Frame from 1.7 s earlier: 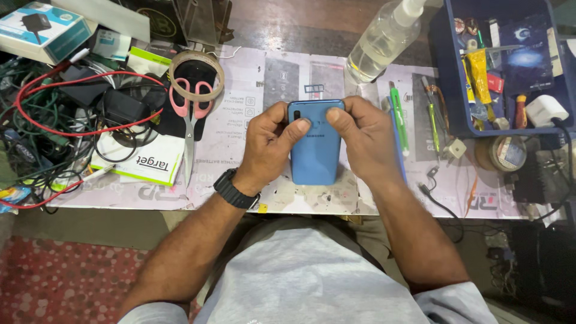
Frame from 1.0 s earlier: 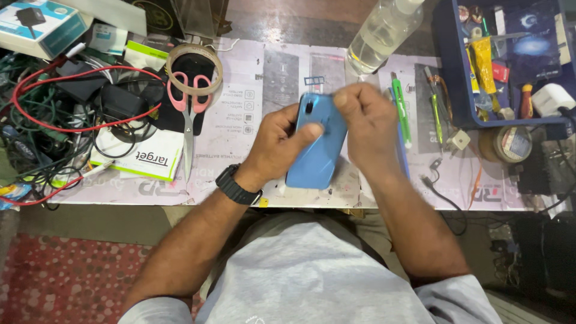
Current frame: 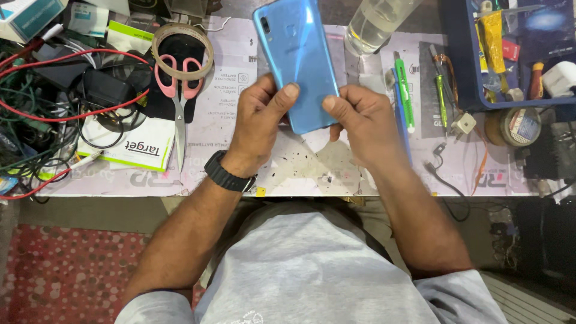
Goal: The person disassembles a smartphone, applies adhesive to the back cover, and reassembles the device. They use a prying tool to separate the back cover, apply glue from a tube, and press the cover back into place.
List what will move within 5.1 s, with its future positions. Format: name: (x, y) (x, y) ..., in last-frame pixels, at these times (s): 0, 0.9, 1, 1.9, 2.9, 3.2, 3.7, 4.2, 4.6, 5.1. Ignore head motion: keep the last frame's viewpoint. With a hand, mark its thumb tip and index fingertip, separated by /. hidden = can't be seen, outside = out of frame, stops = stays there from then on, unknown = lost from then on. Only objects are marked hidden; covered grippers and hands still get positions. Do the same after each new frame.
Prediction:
blue Samsung smartphone: (298, 65) (289, 65) (279, 75) (299, 97) (310, 89) (296, 106) (393, 95) (391, 110) (392, 114) (386, 130)
small blue SIM card tray: (317, 56) (317, 56) (317, 56) (317, 56) (317, 56) (317, 56) (317, 56) (317, 56) (323, 61) (356, 78)
left hand: (294, 91)/(300, 93) (303, 93)/(289, 64) (301, 98)/(279, 56) (279, 86)/(267, 64) (289, 81)/(291, 66) (290, 97)/(293, 72) (286, 75)/(283, 63) (302, 57)/(305, 55) (303, 58)/(310, 54) (342, 85)/(341, 85)
right hand: (326, 99)/(325, 110) (313, 117)/(319, 107) (311, 120)/(317, 111) (333, 118)/(340, 114) (333, 116)/(336, 104) (318, 138)/(355, 90) (408, 97)/(398, 83) (410, 108)/(399, 93) (411, 112)/(395, 92) (406, 109)/(370, 110)

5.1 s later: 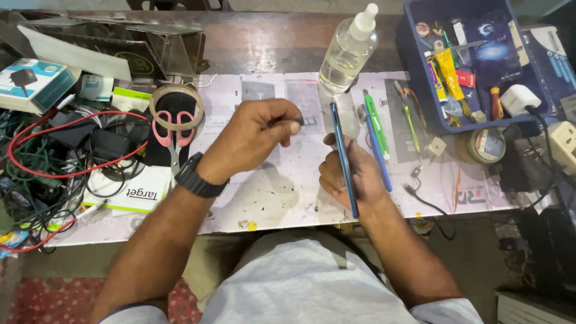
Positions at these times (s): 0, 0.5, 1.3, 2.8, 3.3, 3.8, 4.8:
blue Samsung smartphone: (344, 160) (327, 160) (322, 157) (322, 155) (320, 152) (333, 155) (355, 149)
small blue SIM card tray: (307, 121) (295, 122) (289, 121) (286, 118) (287, 117) (288, 116) (302, 131)
left hand: (296, 128)/(297, 127) (286, 126)/(292, 119) (281, 124)/(286, 120) (290, 132)/(289, 108) (287, 120)/(282, 126) (276, 117)/(277, 124) (292, 131)/(290, 137)
right hand: (358, 141)/(328, 145) (342, 141)/(315, 144) (335, 142)/(316, 134) (335, 145)/(323, 135) (332, 147)/(325, 135) (348, 137)/(330, 140) (356, 144)/(331, 150)

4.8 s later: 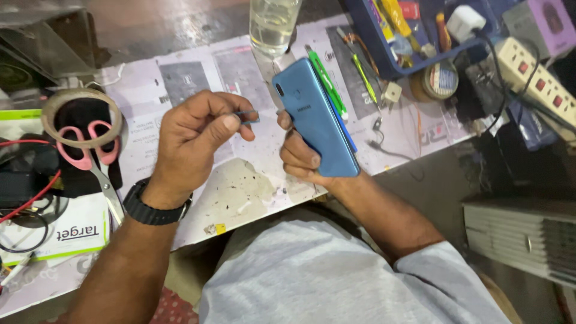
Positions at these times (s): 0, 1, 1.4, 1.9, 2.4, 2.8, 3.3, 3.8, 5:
blue Samsung smartphone: (315, 119) (285, 140) (281, 139) (280, 134) (282, 139) (277, 142) (276, 144) (272, 147) (216, 84)
small blue SIM card tray: (247, 117) (241, 105) (240, 110) (236, 113) (239, 113) (241, 115) (239, 116) hidden hidden
left hand: (234, 119)/(234, 126) (224, 107)/(231, 116) (225, 108)/(228, 117) (224, 110)/(223, 125) (220, 118)/(240, 85) (234, 119)/(248, 88) (231, 121)/(248, 89) (239, 121)/(249, 92) (200, 92)/(184, 58)
right hand: (314, 113)/(288, 127) (295, 112)/(272, 118) (293, 118)/(270, 110) (291, 122)/(282, 119) (295, 117)/(272, 114) (289, 123)/(269, 118) (289, 125)/(267, 120) (288, 126)/(269, 123) (242, 123)/(242, 90)

